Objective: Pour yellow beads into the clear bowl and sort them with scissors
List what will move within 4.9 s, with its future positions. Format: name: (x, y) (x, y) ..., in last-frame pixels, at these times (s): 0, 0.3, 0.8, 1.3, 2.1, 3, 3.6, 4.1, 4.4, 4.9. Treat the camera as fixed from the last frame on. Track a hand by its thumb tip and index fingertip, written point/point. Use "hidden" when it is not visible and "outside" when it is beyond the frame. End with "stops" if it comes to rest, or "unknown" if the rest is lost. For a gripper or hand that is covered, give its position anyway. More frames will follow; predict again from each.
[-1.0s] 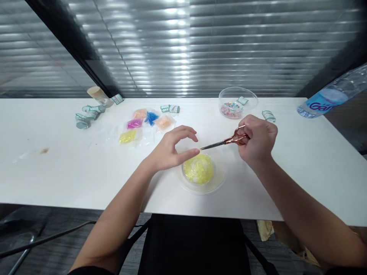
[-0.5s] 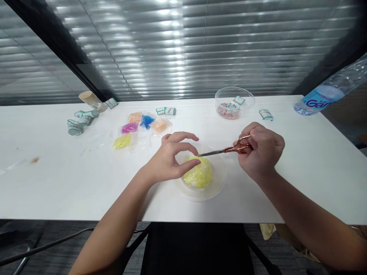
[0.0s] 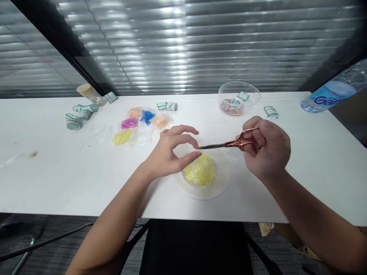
rose-gold scissors: (231, 144) (229, 144) (228, 146) (226, 148) (229, 153) (230, 155) (227, 153) (229, 153) (228, 153) (229, 150)
left hand: (200, 154)/(197, 152) (200, 153)/(199, 150) (201, 153)/(200, 149) (201, 154)/(200, 150) (202, 156)/(202, 151) (203, 157)/(204, 151) (202, 156)/(203, 152) (202, 156)/(205, 154) (202, 153)/(203, 154) (201, 152)/(201, 154)
right hand: (258, 123)/(262, 148) (268, 124)/(258, 148) (273, 128)/(259, 153) (271, 133)/(259, 159) (274, 145)/(272, 169) (270, 147)/(276, 170) (260, 140)/(272, 163) (257, 136)/(270, 160) (255, 135)/(270, 159) (253, 128)/(267, 155)

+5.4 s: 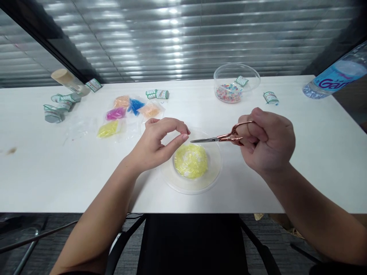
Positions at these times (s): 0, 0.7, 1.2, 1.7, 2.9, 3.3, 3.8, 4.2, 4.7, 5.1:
rose-gold scissors: (225, 138) (218, 147) (213, 158) (203, 156) (191, 171) (188, 172) (193, 154) (198, 149) (199, 157) (192, 171)
clear bowl of yellow beads: (192, 160) (192, 160) (192, 160) (192, 160) (187, 163) (188, 163) (188, 161) (186, 160) stops
left hand: (186, 138)/(187, 138) (187, 139)/(183, 143) (189, 139)/(185, 140) (189, 138)/(183, 143) (171, 139)/(186, 137) (175, 136)/(188, 131) (176, 136)/(188, 135) (175, 133)/(186, 133) (176, 132)/(187, 132) (178, 131)/(189, 130)
right hand: (249, 110)/(269, 140) (229, 122)/(245, 146) (218, 139)/(233, 159) (218, 151)/(226, 168) (206, 183)/(217, 192) (203, 186)/(211, 194) (204, 163)/(207, 172) (209, 155)/(210, 167) (215, 156)/(216, 172) (212, 183)/(215, 196)

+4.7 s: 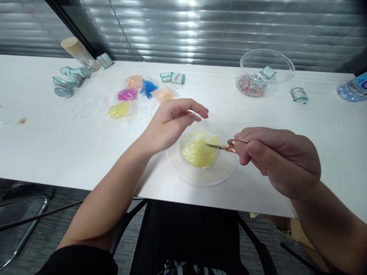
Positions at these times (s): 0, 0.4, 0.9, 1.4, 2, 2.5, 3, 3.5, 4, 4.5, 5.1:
rose-gold scissors: (225, 147) (216, 162) (204, 170) (212, 146) (214, 159) (227, 138) (224, 158) (224, 150) (228, 146) (226, 155) (220, 142)
left hand: (196, 119)/(208, 119) (198, 118)/(211, 118) (201, 123)/(216, 123) (202, 121)/(217, 117) (200, 119)/(216, 116) (198, 120)/(214, 114) (199, 120)/(212, 113) (199, 120)/(213, 116) stops
right hand: (247, 149)/(244, 167) (244, 178)/(243, 192) (222, 191)/(223, 199) (227, 160)/(224, 168) (234, 164)/(234, 179) (246, 134)/(241, 151) (251, 157)/(248, 177) (242, 148)/(239, 164) (244, 148)/(241, 161) (243, 157)/(245, 171) (232, 150)/(227, 159)

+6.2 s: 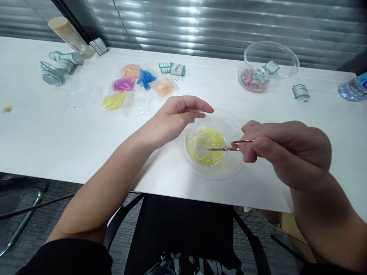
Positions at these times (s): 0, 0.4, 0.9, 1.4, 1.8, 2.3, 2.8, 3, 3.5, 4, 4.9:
rose-gold scissors: (228, 148) (229, 170) (215, 150) (235, 137) (238, 128) (237, 146) (226, 138) (229, 144) (240, 128) (241, 144) (239, 137)
clear bowl of yellow beads: (209, 145) (208, 154) (210, 156) (206, 160) (217, 148) (213, 143) (213, 145) (212, 143) stops
left hand: (201, 115)/(213, 112) (206, 120)/(219, 119) (210, 121)/(221, 118) (208, 128)/(214, 120) (201, 129)/(211, 118) (202, 122)/(211, 112) (209, 116)/(213, 113) (208, 115)/(213, 111) (204, 117)/(210, 110) stops
right hand: (254, 147)/(252, 162) (249, 176)/(257, 194) (237, 161)/(233, 174) (260, 129)/(252, 151) (245, 135)/(242, 147) (257, 152)/(258, 169) (241, 151)/(239, 161) (248, 156)/(246, 168) (260, 129)/(252, 148) (262, 140)/(263, 162) (267, 129)/(258, 149)

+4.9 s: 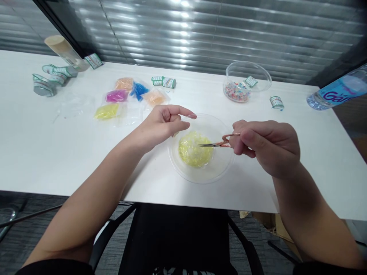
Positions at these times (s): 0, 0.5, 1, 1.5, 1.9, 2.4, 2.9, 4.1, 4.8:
rose-gold scissors: (220, 144) (217, 147) (216, 152) (213, 156) (209, 151) (207, 157) (214, 146) (215, 148) (235, 138)
clear bowl of yellow beads: (198, 148) (198, 149) (197, 155) (199, 159) (200, 160) (200, 159) (201, 158) (204, 159) (203, 153)
left hand: (189, 125)/(196, 120) (191, 125)/(197, 120) (192, 127)/(199, 125) (195, 130)/(202, 129) (195, 131)/(202, 130) (196, 130)/(202, 128) (196, 130)/(202, 129) (198, 132)/(202, 130) (192, 129)/(192, 111)
right hand: (241, 137)/(236, 154) (235, 140)/(235, 161) (233, 147)/(235, 166) (227, 153)/(231, 171) (227, 149)/(226, 166) (225, 155)/(224, 171) (237, 132)/(234, 154) (231, 130)/(246, 158) (272, 111)/(287, 143)

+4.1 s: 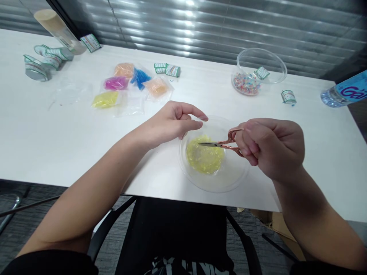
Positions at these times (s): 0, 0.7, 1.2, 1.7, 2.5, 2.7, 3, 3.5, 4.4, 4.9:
rose-gold scissors: (224, 144) (248, 133) (254, 135) (254, 134) (254, 145) (253, 150) (252, 152) (252, 153) (251, 150) (253, 145)
left hand: (204, 125)/(208, 123) (198, 122)/(199, 102) (205, 145)/(211, 138) (208, 142)/(209, 136) (213, 144)/(211, 138) (212, 144)/(211, 139) (211, 143)/(212, 139) (212, 143)/(212, 137) (212, 144)/(212, 138) (212, 140)/(209, 137)
right hand: (244, 123)/(259, 156) (299, 102)/(310, 140) (324, 101)/(325, 140) (334, 102)/(323, 143) (343, 146)/(327, 171) (337, 170)/(323, 187) (337, 179)/(320, 195) unknown

